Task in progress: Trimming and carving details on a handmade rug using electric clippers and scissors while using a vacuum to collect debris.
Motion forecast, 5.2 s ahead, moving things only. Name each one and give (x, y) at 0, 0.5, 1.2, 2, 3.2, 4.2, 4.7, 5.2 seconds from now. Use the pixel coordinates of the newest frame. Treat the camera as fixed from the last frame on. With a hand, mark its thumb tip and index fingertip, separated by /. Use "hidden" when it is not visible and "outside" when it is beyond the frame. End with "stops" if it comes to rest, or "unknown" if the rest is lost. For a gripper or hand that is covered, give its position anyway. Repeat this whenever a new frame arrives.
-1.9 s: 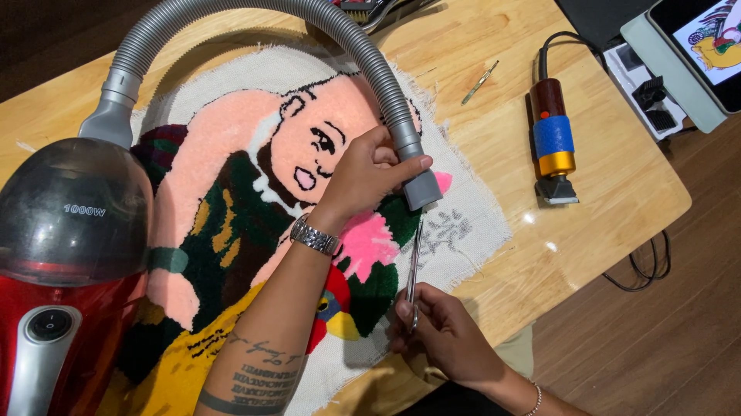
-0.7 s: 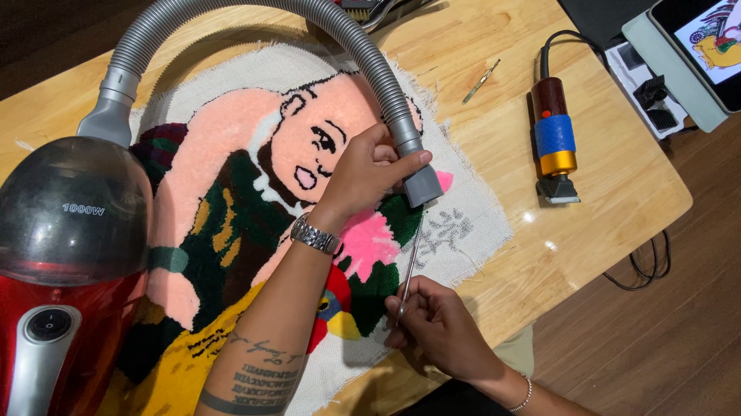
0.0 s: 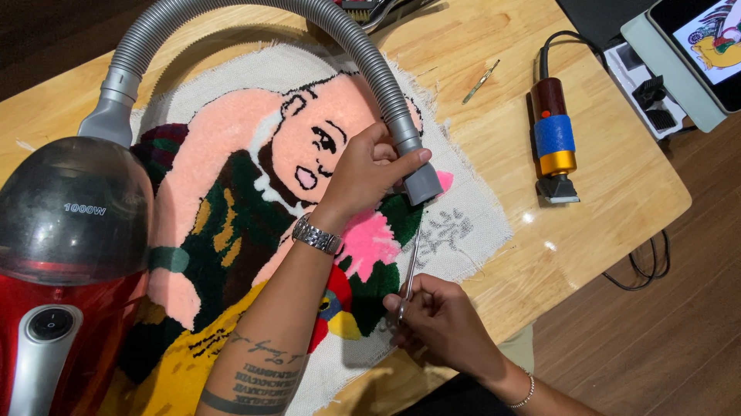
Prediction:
right hand: (391, 297)/(404, 314) (390, 298)/(410, 314) (398, 299)/(413, 320) (390, 298)/(416, 316) stops

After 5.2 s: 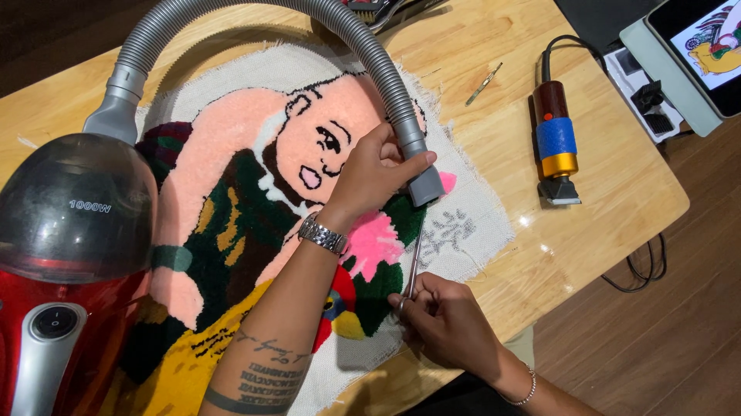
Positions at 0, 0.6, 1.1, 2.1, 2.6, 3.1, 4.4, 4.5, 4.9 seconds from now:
silver metal scissors: (413, 266) (415, 267) (417, 266) (431, 266) (428, 265) (431, 265) stops
right hand: (394, 301)/(420, 317) (396, 300)/(422, 317) (400, 299)/(429, 315) (412, 294)/(441, 311) (414, 296)/(447, 310) (416, 297)/(443, 313) (419, 303)/(451, 307) (421, 302)/(449, 302) (415, 304)/(454, 307)

